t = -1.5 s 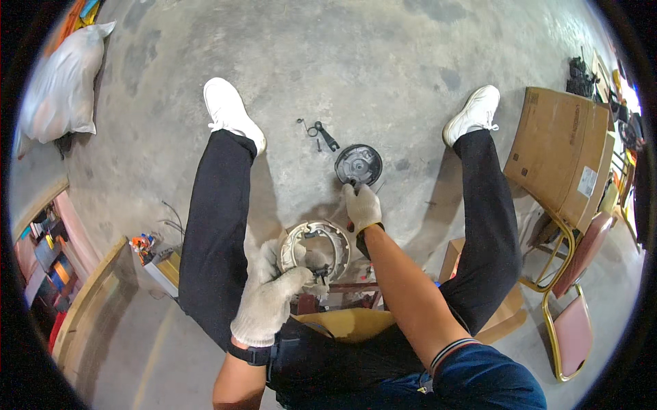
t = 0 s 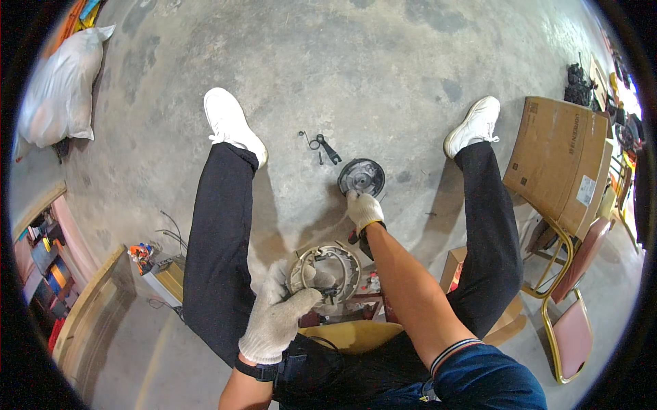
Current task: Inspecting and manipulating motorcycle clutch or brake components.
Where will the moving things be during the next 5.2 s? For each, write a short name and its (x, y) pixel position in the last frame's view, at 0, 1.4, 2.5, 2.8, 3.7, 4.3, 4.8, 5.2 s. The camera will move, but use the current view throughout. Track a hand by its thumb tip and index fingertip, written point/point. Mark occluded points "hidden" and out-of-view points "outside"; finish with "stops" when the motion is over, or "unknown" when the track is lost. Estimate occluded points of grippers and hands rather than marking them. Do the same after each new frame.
pair of curved brake shoes: (325, 274) (350, 341) (377, 368) (374, 368) (378, 361) (374, 355) (370, 342) (372, 327)
left hand: (316, 294)/(309, 258) (340, 362)/(347, 326) (357, 386)/(360, 345) (351, 384)/(360, 348) (371, 373)/(354, 347) (375, 364)/(356, 347) (370, 351)/(361, 327) (371, 344)/(365, 313)
right hand: (350, 189)/(357, 203) (387, 338)/(374, 323) (405, 368)/(397, 355) (407, 365)/(394, 353) (388, 378)/(397, 352) (381, 372)/(392, 345) (378, 356)/(385, 331) (378, 340)/(383, 315)

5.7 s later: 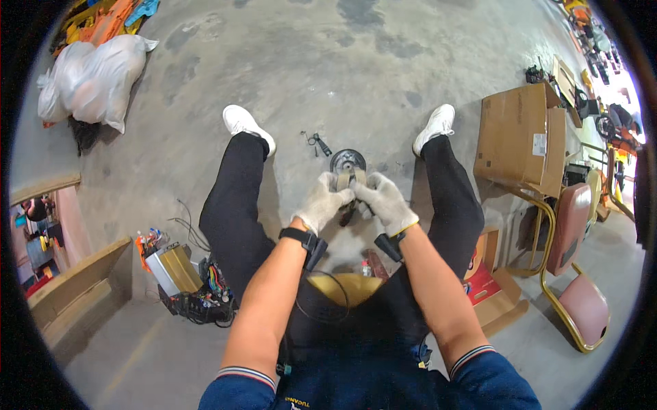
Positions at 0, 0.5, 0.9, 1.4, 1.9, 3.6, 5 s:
pair of curved brake shoes: (350, 188) (353, 181) (350, 191) (351, 172) (350, 169) (351, 179) (351, 173)
left hand: (353, 191)/(345, 183) (353, 188)/(346, 187) (350, 196)/(345, 194) (351, 182)/(346, 180) (352, 176)/(347, 174) (353, 190)/(347, 186) (350, 180)/(342, 179)
right hand: (354, 184)/(358, 187) (356, 181)/(358, 186) (352, 194)/(357, 200) (353, 175)/(356, 179) (353, 171)/(356, 176) (356, 184)/(360, 181) (355, 179)/(359, 182)

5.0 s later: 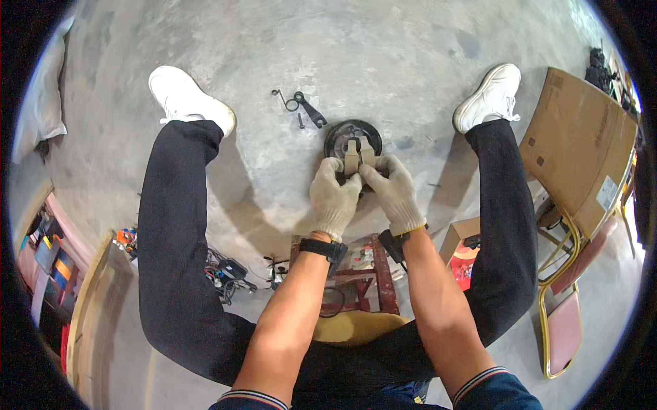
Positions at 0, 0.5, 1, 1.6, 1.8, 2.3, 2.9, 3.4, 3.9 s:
left hand: (355, 173)/(343, 167) (355, 166)/(342, 161) (354, 165)/(342, 161) (353, 163)/(345, 162) (355, 162)/(344, 160) (357, 159)/(344, 148) (358, 162)/(345, 145) (355, 161)/(339, 140) (351, 165)/(340, 145)
right hand: (363, 167)/(368, 166) (360, 159)/(366, 160) (359, 159)/(367, 160) (359, 158)/(365, 159) (359, 156)/(365, 157) (360, 156)/(369, 145) (366, 156)/(372, 142) (375, 149)/(384, 135) (366, 152)/(370, 139)

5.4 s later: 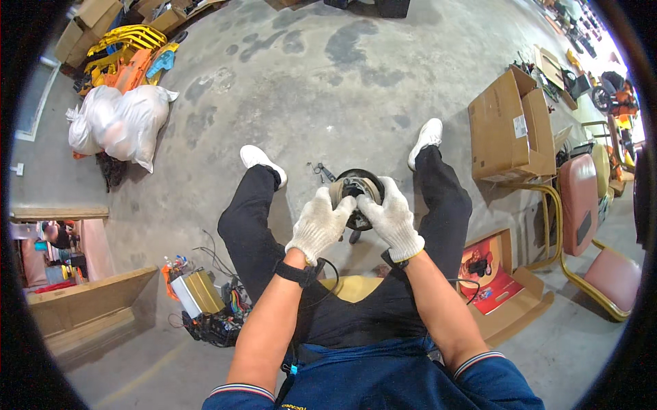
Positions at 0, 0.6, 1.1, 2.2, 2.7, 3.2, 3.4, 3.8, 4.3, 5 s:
pair of curved brake shoes: (354, 195) (357, 206) (355, 211) (346, 219) (350, 221) (353, 221) (353, 221) (352, 219) (352, 219) (349, 224)
round black brake backing plate: (357, 198) (358, 207) (355, 213) (347, 221) (351, 222) (353, 221) (353, 221) (352, 222) stops
left hand: (350, 197)/(334, 201) (354, 206)/(343, 210) (349, 213)/(333, 214) (343, 224)/(332, 226) (349, 225)/(338, 225) (355, 220)/(338, 217) (355, 220)/(337, 217) (353, 220)/(331, 218) (350, 221)/(333, 221) (346, 231)/(338, 232)
right hand: (363, 197)/(372, 182) (364, 203)/(368, 191) (359, 207)/(371, 198) (352, 216)/(366, 210) (353, 216)/(366, 209) (358, 214)/(368, 207) (357, 215)/(367, 208) (355, 216)/(369, 208) (357, 216)/(369, 209) (353, 220)/(363, 212)

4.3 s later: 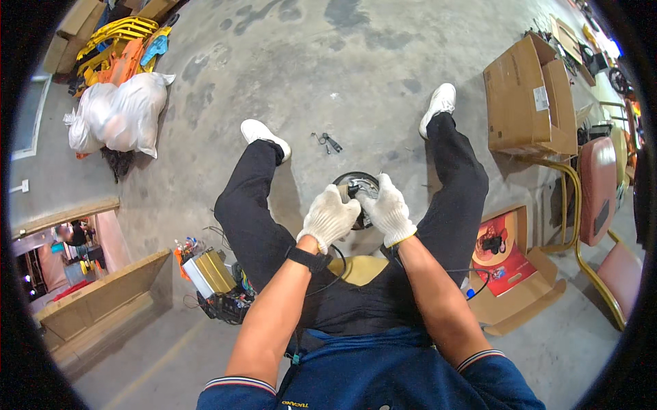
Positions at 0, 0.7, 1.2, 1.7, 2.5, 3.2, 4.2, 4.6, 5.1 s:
pair of curved brake shoes: (356, 197) (353, 202) (355, 202) (357, 199) (355, 189) (364, 196) (327, 176) (317, 173) (317, 178)
round black brake backing plate: (356, 199) (353, 203) (355, 202) (357, 199) (355, 186) (366, 190) (327, 179) (317, 176) (317, 180)
left hand: (353, 199)/(336, 199) (349, 211)/(341, 211) (356, 216)/(332, 211) (355, 196)/(349, 202) (347, 182)/(340, 177) (367, 213)/(328, 167) (293, 175)/(318, 161) (292, 174)/(310, 158) (291, 179)/(312, 163)
right hand: (362, 193)/(375, 184) (357, 198)/(369, 188) (358, 195)/(372, 185) (362, 192)/(371, 185) (379, 166)/(377, 163) (381, 182)/(391, 161) (354, 188)/(354, 183) (350, 178)/(346, 178) (346, 176)/(342, 182)

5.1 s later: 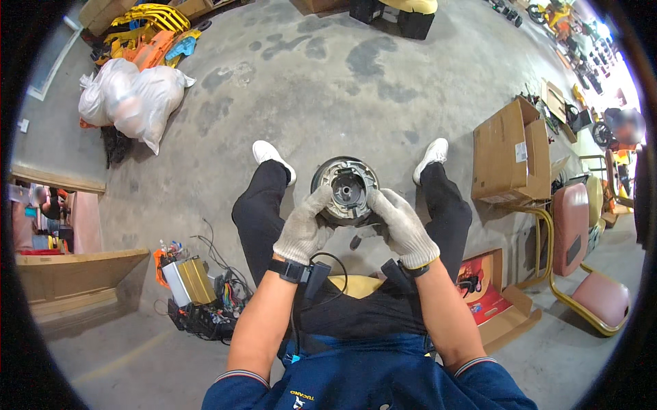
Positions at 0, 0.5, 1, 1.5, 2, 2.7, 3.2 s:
pair of curved brake shoes: (346, 191) (272, 157) (271, 147) (257, 153) (256, 154) (301, 150) hidden
round black brake backing plate: (346, 192) (274, 160) (271, 148) (257, 153) (256, 154) (305, 159) (322, 170)
black coiled wire return spring: (325, 172) (325, 172) (325, 172) (325, 172) (341, 172) hidden hidden
left hand: (328, 186)/(343, 178) (247, 158)/(260, 146) (247, 143)/(257, 140) (237, 157)/(246, 153) (242, 160)/(248, 157) (280, 144)/(297, 148) (307, 161)/(326, 156)
right hand: (373, 190)/(362, 199) (413, 166)/(406, 168) (377, 178)/(375, 183) (336, 177)/(339, 177) (344, 178)/(346, 174) (319, 164)/(310, 139) (327, 158)/(317, 157)

